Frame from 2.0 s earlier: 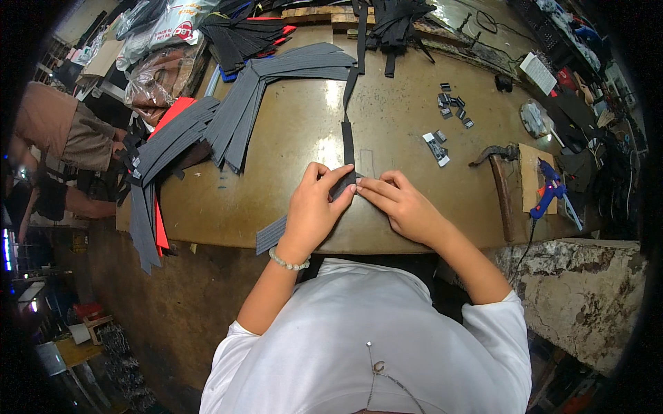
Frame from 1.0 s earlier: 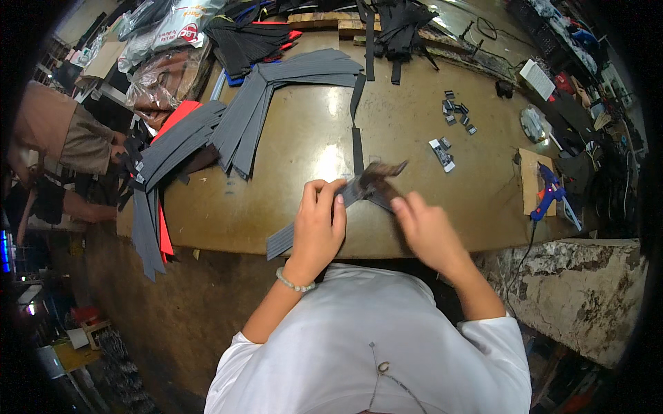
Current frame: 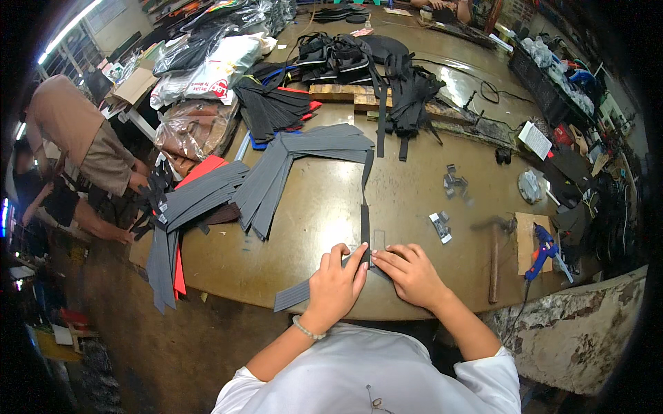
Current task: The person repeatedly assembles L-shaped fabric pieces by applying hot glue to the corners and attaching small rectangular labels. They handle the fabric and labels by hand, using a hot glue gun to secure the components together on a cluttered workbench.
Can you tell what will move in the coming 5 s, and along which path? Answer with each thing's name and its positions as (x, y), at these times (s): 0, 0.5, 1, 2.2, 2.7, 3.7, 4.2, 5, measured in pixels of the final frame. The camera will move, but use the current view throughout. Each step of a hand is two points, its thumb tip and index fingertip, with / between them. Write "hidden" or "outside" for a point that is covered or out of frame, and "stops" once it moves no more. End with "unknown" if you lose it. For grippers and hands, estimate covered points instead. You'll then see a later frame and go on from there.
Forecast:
blue hot glue gun: (544, 249) (544, 249) (544, 249) (544, 249) (544, 249) (413, 240) (405, 272) (545, 251)
gray L-shaped fabric piece: (367, 260) (365, 260) (355, 227) (353, 266) (357, 263) (365, 257) (365, 257) (365, 243)
black webbing strap: (365, 220) (365, 221) (380, 213) (355, 263) (358, 276) (376, 272) stops
left hand: (363, 267)/(363, 248) (351, 280)/(347, 263) (355, 264)/(354, 263) (346, 260)/(344, 249) (344, 266)/(352, 252) (351, 277)/(356, 263) (352, 276)/(354, 265) (349, 271)/(354, 262)
right hand: (395, 274)/(377, 258) (429, 234)/(423, 226) (347, 244)/(340, 239) (366, 271)/(354, 256) (364, 311)/(351, 307) (407, 252)/(418, 226) (400, 284)/(410, 258) (436, 233)/(445, 235)

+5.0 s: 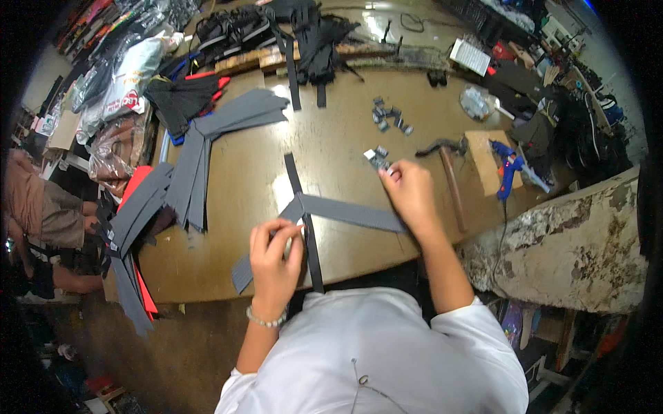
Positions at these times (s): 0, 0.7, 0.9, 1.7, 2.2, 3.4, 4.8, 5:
gray L-shaped fabric piece: (302, 204) (302, 204) (302, 204) (302, 204) (302, 204) (302, 204) (311, 222) (312, 221)
black webbing strap: (308, 226) (308, 226) (308, 226) (308, 226) (308, 226) (308, 226) (321, 219) (322, 218)
stack of black-and-white labels: (377, 160) (321, 243) (313, 251) (298, 244) (273, 244) hidden hidden hidden
black-and-white rectangular label: hidden hidden hidden (307, 254) (310, 220) (304, 205) (304, 224) (303, 224)
left hand: (294, 238)/(296, 226) (314, 237)/(308, 235) (305, 249)/(298, 245) (301, 255)/(297, 236) (300, 231)/(297, 226) (301, 210)/(294, 213) (303, 229)/(299, 224) (309, 228)/(301, 219)
right hand: (380, 172)/(391, 173) (356, 192)/(351, 174) (327, 256)/(322, 243) (308, 246)/(299, 250) (314, 238)/(306, 218) (309, 201)/(318, 201) (320, 201)/(311, 199) (321, 203)/(311, 200)

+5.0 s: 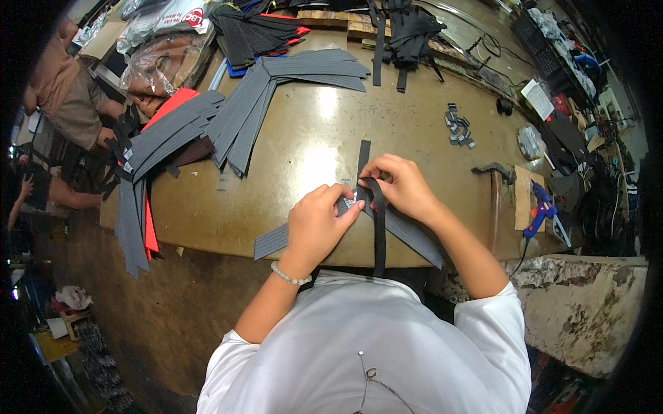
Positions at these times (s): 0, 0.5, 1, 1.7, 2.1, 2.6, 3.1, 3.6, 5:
claw hammer with wooden handle: (495, 195) (496, 186) (407, 196) (491, 195) stops
blue hot glue gun: (542, 207) (542, 207) (542, 207) (542, 207) (542, 207) (542, 207) (542, 207) (542, 207) (405, 171)
gray L-shaped fabric piece: (363, 200) (362, 197) (362, 197) (245, 47) (128, 168) hidden hidden hidden hidden
black webbing strap: (378, 200) (366, 156) (364, 154) hidden hidden hidden hidden hidden hidden
black webbing strap: (378, 52) (378, 52) (378, 52) (378, 52) (378, 52) (379, 50) (376, 136) (353, 163) (355, 163)
stack of black-and-white labels: hidden hidden hidden hidden hidden hidden (335, 193) (322, 244) (323, 244)
black-and-white rectangular label: (351, 200) (352, 198) (353, 196) (174, 180) (120, 176) hidden hidden hidden hidden
left hand: (357, 206)/(350, 193) (356, 199)/(356, 183) (337, 208)/(333, 195) (210, 81)/(204, 64) (113, 182)/(103, 180) (379, 75)/(363, 68) (365, 192)/(356, 193) (347, 257)/(348, 241) (350, 269)/(353, 240)
right hand: (373, 184)/(365, 178) (492, 193)/(504, 192) (395, 213)/(401, 214) (499, 193)/(500, 181) unknown

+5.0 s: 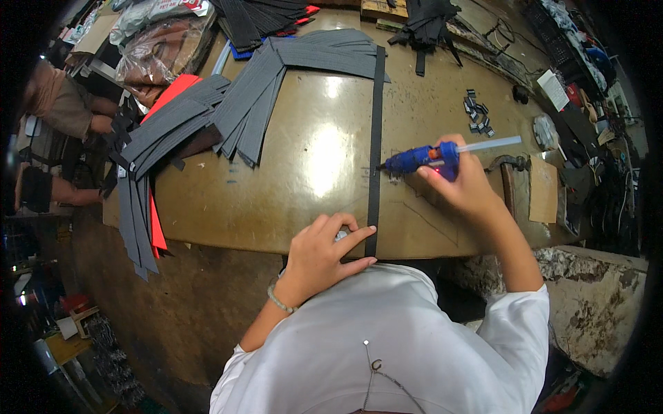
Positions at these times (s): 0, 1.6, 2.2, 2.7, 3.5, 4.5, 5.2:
blue hot glue gun: (427, 159) (553, 198) (553, 198) (553, 198) (553, 198) (438, 157) (558, 188)
gray L-shaped fabric piece: hidden (411, 120) (375, 91) (378, 161) (377, 163) (389, 172) (389, 174)
black webbing strap: (376, 150) (402, 168) (372, 162) (380, 142) (381, 144) (395, 157) (395, 157)
left hand: (369, 261)/(373, 231) (370, 231)/(383, 216) (357, 256)/(361, 242) (359, 256)/(363, 243) (361, 188)/(363, 172) (369, 189)/(369, 173) (367, 194)/(367, 176)
right hand: (421, 171)/(436, 145) (410, 118)/(403, 107) (369, 89)/(370, 83) (378, 158)/(384, 149) (378, 171)/(385, 162) (431, 172)/(448, 148) (556, 182)/(552, 188)

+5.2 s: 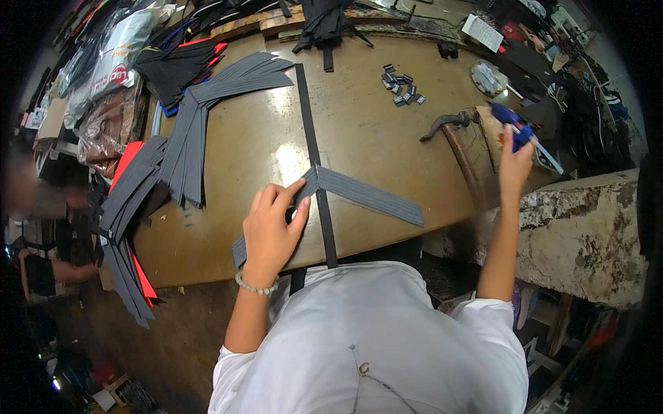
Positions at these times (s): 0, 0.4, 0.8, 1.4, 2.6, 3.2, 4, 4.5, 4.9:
claw hammer with wooden handle: (456, 147) (456, 147) (456, 147) (456, 147) (456, 147) (456, 147) (456, 147) (456, 147) (411, 140)
blue hot glue gun: (514, 128) (517, 146) stops
black webbing strap: (314, 157) (314, 157) (314, 157) (314, 157) (316, 168) (316, 149) (312, 140) stops
stack of black-and-white labels: hidden hidden hidden (303, 228) (297, 198) (298, 202) (296, 203) (293, 200) (284, 217)
small folded dark label: hidden (411, 97) (401, 79) (339, 219) (314, 187) stops
left hand: (306, 202)/(301, 186) (304, 210)/(300, 193) (293, 220)/(289, 206) (332, 222)/(325, 221) (314, 187)/(307, 178) (313, 190)/(310, 185) (311, 192)/(310, 175) (311, 192)/(309, 177) (294, 207)/(292, 198)
right hand: (510, 123)/(510, 131) (421, 105)/(419, 95) (409, 85)/(408, 77) (349, 219)/(344, 207) (344, 230)/(330, 216) (320, 170)/(323, 167) (350, 211)/(328, 190) (359, 188)/(352, 165) (417, 161)/(416, 160)

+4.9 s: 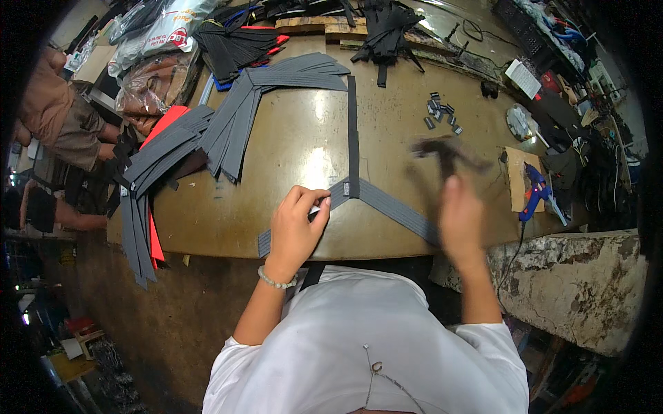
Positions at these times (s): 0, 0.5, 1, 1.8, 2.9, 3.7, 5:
claw hammer with wooden handle: (448, 164) (385, 179) (462, 174) stops
blue hot glue gun: (536, 190) (536, 190) (536, 190) (536, 190) (536, 190) (514, 155) (530, 180)
gray L-shaped fabric piece: (354, 188) (355, 188) (380, 170) (344, 179) (350, 181) stops
black webbing strap: (353, 143) (353, 143) (411, 154) (342, 207) (352, 198) stops
stack of black-and-white labels: (314, 211) (320, 214) hidden hidden hidden hidden (345, 211)
left hand: (326, 203)/(326, 195) (335, 209)/(326, 197) (367, 205)/(365, 206) (340, 180)/(331, 178) (337, 183)/(345, 175) (333, 201)/(334, 192) (359, 217)/(344, 170)
right hand: (446, 185)/(444, 185) (395, 205)/(404, 198) (384, 165)/(364, 177) (356, 179)/(342, 152) (365, 230)/(354, 223) (508, 163)/(516, 158) (508, 191)/(511, 192)

